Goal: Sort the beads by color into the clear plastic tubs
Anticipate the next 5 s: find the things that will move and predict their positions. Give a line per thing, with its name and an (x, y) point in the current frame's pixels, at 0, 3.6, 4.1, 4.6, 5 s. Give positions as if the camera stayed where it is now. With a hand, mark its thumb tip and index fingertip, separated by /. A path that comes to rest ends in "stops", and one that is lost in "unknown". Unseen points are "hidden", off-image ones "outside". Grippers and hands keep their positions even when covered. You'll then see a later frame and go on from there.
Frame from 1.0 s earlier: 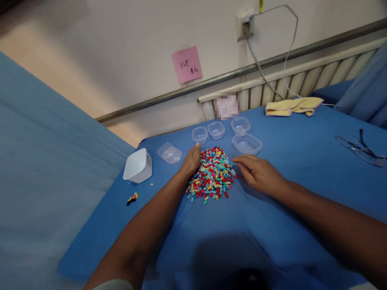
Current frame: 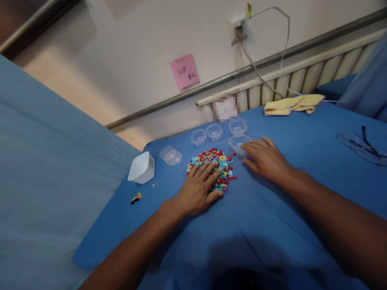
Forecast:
right hand: (245, 158)/(239, 148) (251, 149)/(248, 146) (254, 146)/(251, 144) (251, 146)/(248, 143) (226, 170)/(230, 173)

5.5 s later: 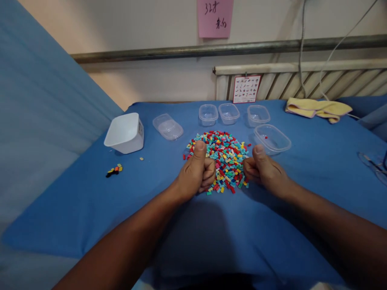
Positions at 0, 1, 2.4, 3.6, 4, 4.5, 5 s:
small red bead: hidden hidden hidden (264, 145) (273, 143) stops
left hand: (202, 142)/(204, 179) (213, 147)/(208, 188) outside/(266, 281) outside/(282, 281) outside/(280, 279) outside/(282, 279) outside/(278, 279)
right hand: (256, 146)/(258, 178) (260, 149)/(262, 189) (253, 168)/(249, 167) (266, 150)/(261, 149) (254, 165)/(247, 164) (262, 156)/(260, 154) (262, 150)/(253, 142)

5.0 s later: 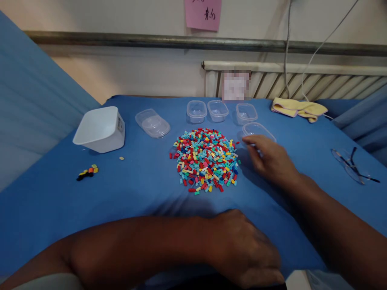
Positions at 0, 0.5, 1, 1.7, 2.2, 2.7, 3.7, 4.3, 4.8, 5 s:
small red bead: hidden hidden hidden hidden hidden hidden hidden hidden (236, 154) (256, 135)
right hand: (249, 149)/(240, 141) (236, 153)/(226, 144) (233, 157)/(226, 156) (271, 129)/(268, 123) (249, 144)/(251, 131) (228, 164)/(218, 160) (241, 160)/(235, 158) (233, 166)/(230, 164) (242, 157)/(237, 156) (259, 140)/(257, 135)

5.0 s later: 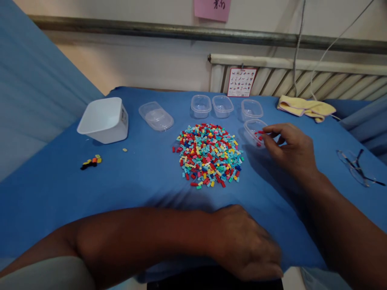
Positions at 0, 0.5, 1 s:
small red bead: hidden (230, 169) (246, 147)
right hand: (263, 137)/(262, 132) (234, 173)/(230, 172) (251, 151)/(247, 149)

